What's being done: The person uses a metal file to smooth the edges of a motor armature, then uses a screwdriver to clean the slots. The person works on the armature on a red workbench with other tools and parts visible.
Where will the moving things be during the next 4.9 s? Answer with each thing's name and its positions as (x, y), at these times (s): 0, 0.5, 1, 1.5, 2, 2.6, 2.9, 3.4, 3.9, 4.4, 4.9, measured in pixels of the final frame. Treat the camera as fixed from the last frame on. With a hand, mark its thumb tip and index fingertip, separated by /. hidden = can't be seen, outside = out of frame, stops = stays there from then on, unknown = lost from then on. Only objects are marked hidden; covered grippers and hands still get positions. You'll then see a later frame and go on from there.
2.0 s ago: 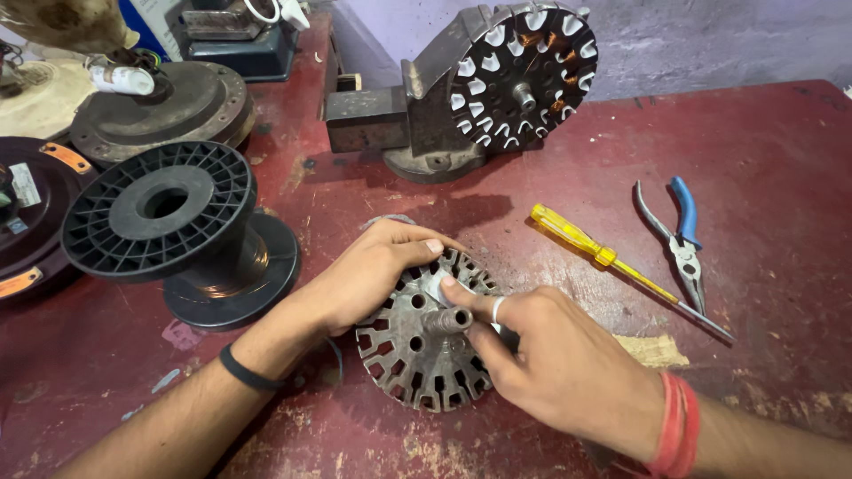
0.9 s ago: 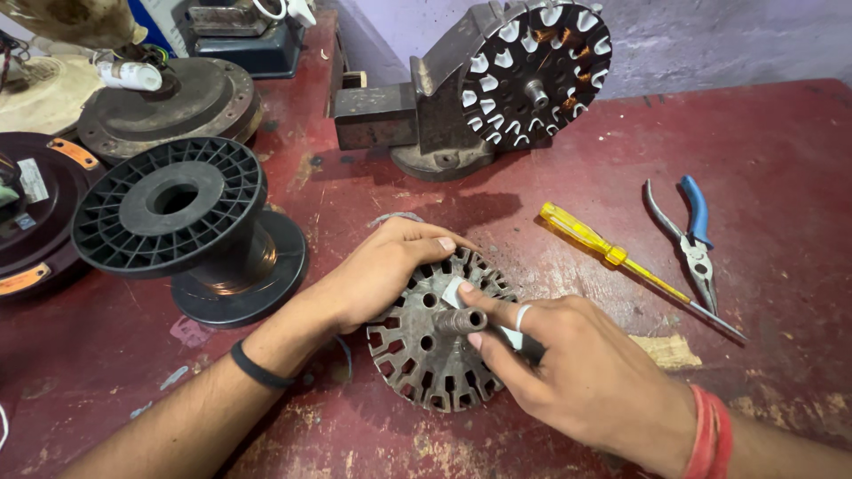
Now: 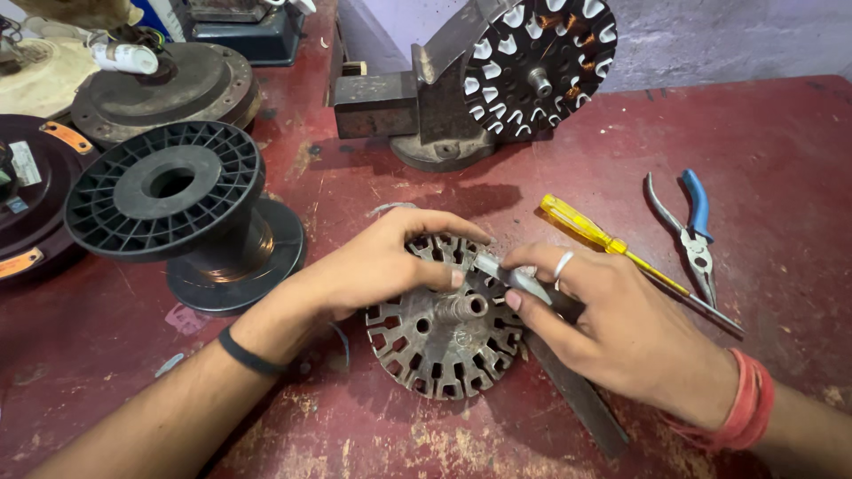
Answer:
short flat metal file with shiny scraping tip: (532, 287) (522, 306) (522, 305) (534, 300) (525, 302) (529, 294) (528, 294) (523, 307) (523, 308) (529, 297) (529, 298)
left hand: (456, 284)/(488, 247) (469, 279)/(486, 238) (469, 282)/(485, 247) (474, 294)/(493, 248) (468, 291)/(491, 249) (464, 286)/(493, 245) (463, 287)/(490, 244) (467, 287)/(495, 245) (466, 286)/(499, 245) (457, 288)/(496, 251) (455, 288)/(492, 254)
right hand: (515, 303)/(510, 275) (502, 322)/(478, 268) (506, 317)/(492, 274) (524, 320)/(513, 284) (514, 320)/(488, 277) (510, 305)/(489, 271) (512, 305)/(492, 271) (511, 319)/(486, 284) (513, 318)/(488, 284) (517, 313)/(493, 278) (516, 304)/(493, 274)

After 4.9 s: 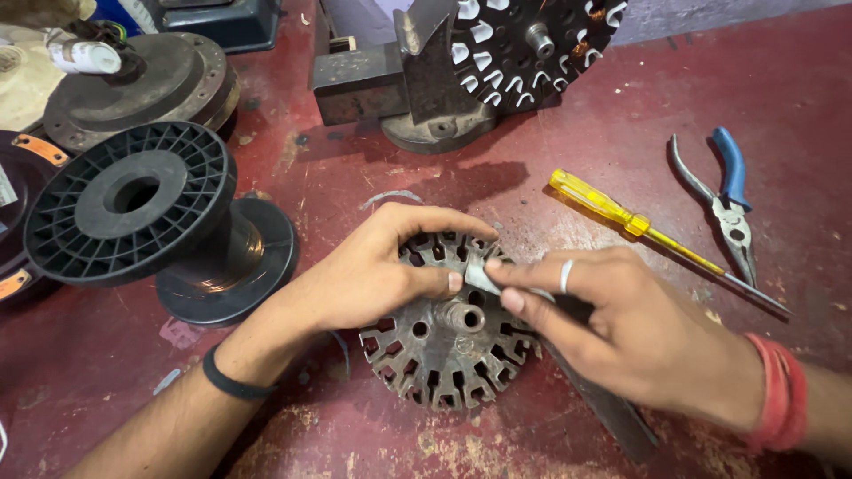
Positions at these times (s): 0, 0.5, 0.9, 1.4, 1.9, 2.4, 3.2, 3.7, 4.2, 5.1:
bare slotted metal motor armature: (445, 319) (445, 319) (447, 320) (446, 319) (445, 319) (446, 318) (442, 320) (446, 318) (444, 329) (454, 376)
short flat metal file with shiny scraping tip: (532, 294) (533, 293) (535, 276) (532, 285) (538, 287) (534, 293) (530, 316) (609, 189) (568, 209) (570, 239)
left hand: (451, 286)/(491, 244) (453, 287)/(494, 243) (456, 286)/(491, 244) (453, 286)/(490, 244) (454, 285)/(490, 243) (456, 283)/(493, 237) (457, 285)/(491, 239) (456, 284)/(490, 218) (480, 279)/(477, 255) (411, 333)/(467, 245)
right hand: (518, 302)/(492, 269) (518, 303)/(494, 269) (505, 291)/(485, 258) (510, 300)/(487, 267) (515, 298)/(493, 269) (520, 307)/(500, 277) (509, 318)/(486, 277) (600, 196)/(590, 146) (545, 217)/(546, 178) (545, 250)/(530, 197)

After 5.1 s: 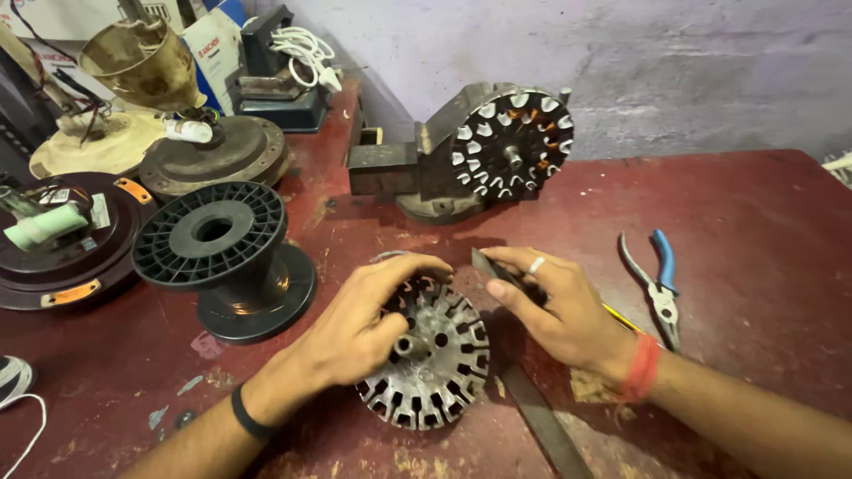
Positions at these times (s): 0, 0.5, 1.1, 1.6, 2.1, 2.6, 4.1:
bare slotted metal motor armature: (421, 353) (419, 362) (427, 346) (426, 345) (420, 339) (423, 344) (437, 346)
short flat metal file with shiny scraping tip: (509, 278) (496, 323) (504, 293) (508, 304) (505, 312) (529, 331) (524, 337)
left hand: (396, 320)/(439, 269) (398, 354)/(436, 292) (462, 401)/(441, 275) (431, 360)/(446, 287) (424, 341)/(437, 285) (454, 403)/(458, 315) (463, 401)/(471, 315)
right hand: (492, 283)/(485, 249) (485, 333)/(473, 301) (480, 298)/(485, 292) (485, 312)/(482, 301) (481, 320)/(478, 308) (534, 358)/(503, 334) (516, 353)/(494, 333)

